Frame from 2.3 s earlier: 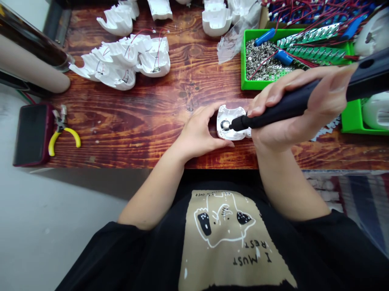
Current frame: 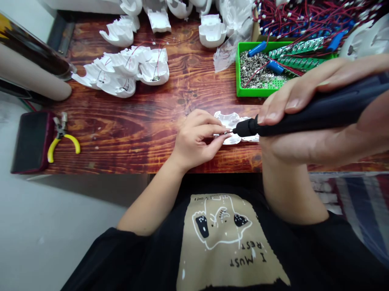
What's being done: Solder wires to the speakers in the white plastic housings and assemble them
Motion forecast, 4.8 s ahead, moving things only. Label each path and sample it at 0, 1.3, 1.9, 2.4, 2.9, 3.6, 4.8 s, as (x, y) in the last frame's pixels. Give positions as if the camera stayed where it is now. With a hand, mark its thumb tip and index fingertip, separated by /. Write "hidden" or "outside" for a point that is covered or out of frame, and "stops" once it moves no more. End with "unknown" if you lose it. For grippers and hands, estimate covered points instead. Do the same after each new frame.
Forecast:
dark electric screwdriver: (322, 108) (305, 102) (306, 103) (308, 103) (370, 84) hidden hidden
white plastic housing with speaker: (236, 129) (232, 127) (232, 128) (232, 128) (235, 126) (233, 125) (249, 130)
left hand: (229, 135)/(230, 135) (230, 151)/(222, 111) (228, 149)/(222, 111) (228, 149)/(222, 112) (223, 135)/(224, 127) (209, 126)/(211, 121) (253, 142)/(211, 127)
right hand: outside/(330, 84) (323, 82)/(284, 102) (299, 88)/(279, 107) (306, 87)/(280, 109) (318, 86)/(290, 102) outside unknown

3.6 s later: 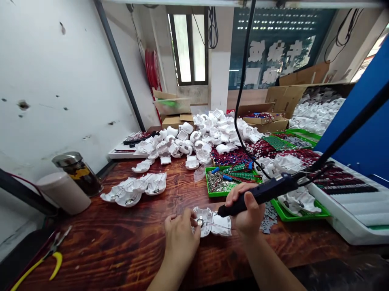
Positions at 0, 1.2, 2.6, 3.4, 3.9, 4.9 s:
dark electric screwdriver: (267, 191) (274, 222) (249, 218) (233, 212) (231, 211) (232, 203)
left hand: (194, 225)/(196, 221) (216, 235)/(189, 226) (210, 241)/(204, 207) (210, 242)/(201, 211) stops
right hand: (248, 195)/(244, 195) (271, 224)/(253, 216) (236, 218)/(232, 214) (228, 208)/(223, 209) (226, 207)/(223, 210) (212, 208)/(215, 211)

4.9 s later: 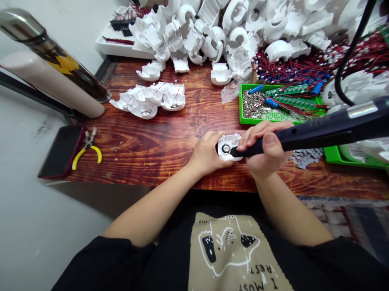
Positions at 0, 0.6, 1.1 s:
dark electric screwdriver: (313, 133) (361, 150) hidden
white plastic housing with speaker: (233, 147) (239, 150) (169, 73)
left hand: (233, 161)/(227, 136) (232, 162)/(228, 136) (179, 90)/(150, 73)
right hand: (264, 134)/(263, 139) (378, 144)/(337, 138) unknown

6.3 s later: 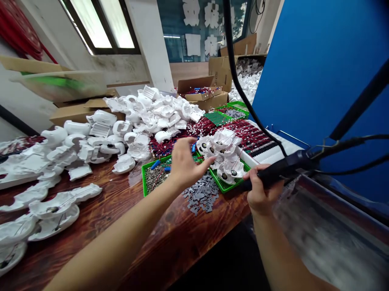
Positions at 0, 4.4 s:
dark electric screwdriver: (277, 171) (232, 199)
left hand: (212, 155)/(197, 140) outside
right hand: (250, 171)/(255, 172) outside

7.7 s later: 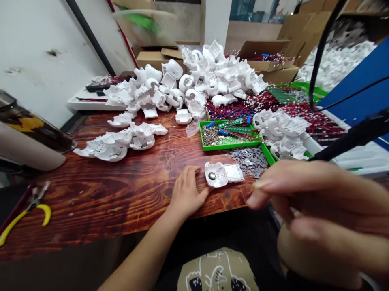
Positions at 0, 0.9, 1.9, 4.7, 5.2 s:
right hand: (305, 226)/(276, 186) (257, 191)/(248, 153) (270, 170)/(266, 165) unknown

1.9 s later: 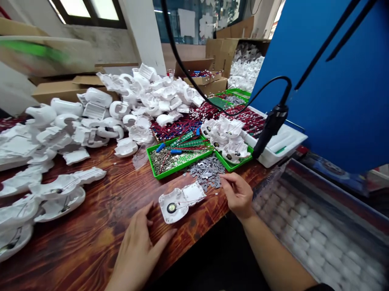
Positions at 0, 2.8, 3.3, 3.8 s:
left hand: (169, 225)/(153, 204) (171, 234)/(156, 208) stops

